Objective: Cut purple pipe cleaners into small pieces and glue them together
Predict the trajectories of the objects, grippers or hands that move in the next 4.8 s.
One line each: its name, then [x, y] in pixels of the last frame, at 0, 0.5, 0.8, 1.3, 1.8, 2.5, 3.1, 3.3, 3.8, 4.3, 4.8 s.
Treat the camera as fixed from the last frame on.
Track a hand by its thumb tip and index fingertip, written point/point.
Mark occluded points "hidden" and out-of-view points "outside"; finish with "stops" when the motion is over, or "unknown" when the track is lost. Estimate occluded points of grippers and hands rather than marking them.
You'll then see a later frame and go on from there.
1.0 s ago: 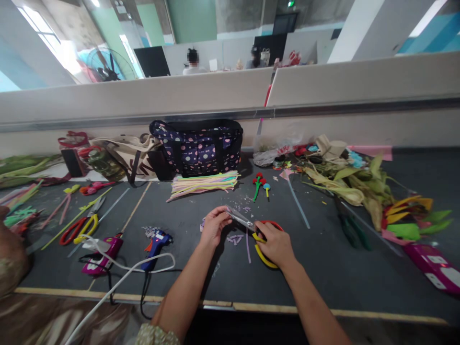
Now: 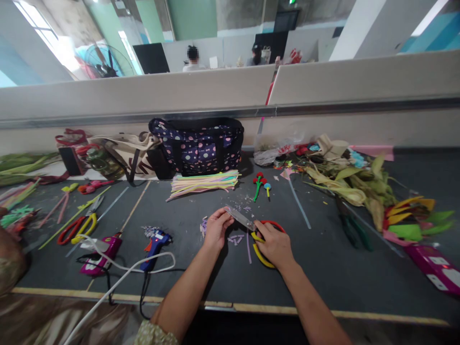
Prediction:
red and yellow handled scissors: [256, 230] [255, 229] [255, 230] [256, 230] [256, 231] [256, 230] [256, 230] [256, 229] [263, 226] [268, 223] [269, 225]
short purple pipe cleaner piece: [228, 210] [227, 210] [228, 211] [228, 210] [228, 211] [229, 211] [229, 210] [229, 210] [231, 210] [232, 208] [205, 206]
left hand: [231, 214]/[229, 210] [232, 214]/[229, 210] [231, 213]/[229, 209] [231, 213]/[229, 210] [231, 213]/[229, 211] [231, 214]/[228, 211] [231, 213]/[229, 211] [231, 213]/[229, 211] [231, 213]/[229, 210] [233, 214]/[231, 207] [202, 208]/[206, 205]
right hand: [260, 236]/[255, 224] [259, 235]/[254, 223] [260, 234]/[255, 223] [260, 235]/[254, 224] [260, 236]/[254, 227] [260, 237]/[254, 227] [259, 237]/[254, 229] [258, 237]/[254, 226] [265, 233]/[262, 224] [271, 232]/[269, 221] [271, 232]/[269, 222]

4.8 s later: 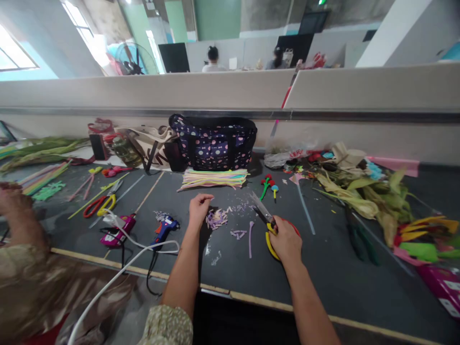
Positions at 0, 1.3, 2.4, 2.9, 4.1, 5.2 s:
red and yellow handled scissors: [272, 224] [273, 223] [263, 226] stops
short purple pipe cleaner piece: [236, 232] [240, 231] [237, 204] stops
left hand: [209, 200]/[213, 198] [238, 232]/[239, 234] [237, 207]/[236, 204] stops
right hand: [274, 231]/[272, 221] [272, 230]/[272, 221] [265, 233]/[261, 220] [263, 234]/[259, 221] [264, 235]/[258, 228] [266, 233]/[261, 224]

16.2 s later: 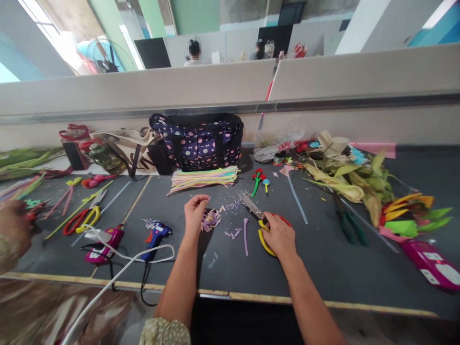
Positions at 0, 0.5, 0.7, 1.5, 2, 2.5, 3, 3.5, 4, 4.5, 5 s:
red and yellow handled scissors: [264, 219] [265, 219] [265, 218] [266, 218] [260, 221] [254, 225] stops
short purple pipe cleaner piece: [237, 231] [237, 231] [237, 231] [237, 230] [228, 205] stops
left hand: [207, 201]/[208, 198] [211, 204]/[214, 199] [225, 212]/[229, 211] [238, 228]/[239, 231] [229, 206]/[226, 209] stops
right hand: [266, 227]/[264, 217] [266, 227]/[263, 216] [266, 226]/[265, 212] [269, 227]/[265, 215] [263, 229]/[259, 215] [257, 231]/[252, 220] [257, 231]/[251, 219] [256, 231]/[251, 218] [257, 231]/[251, 218] [257, 232]/[251, 219] [256, 231]/[251, 222]

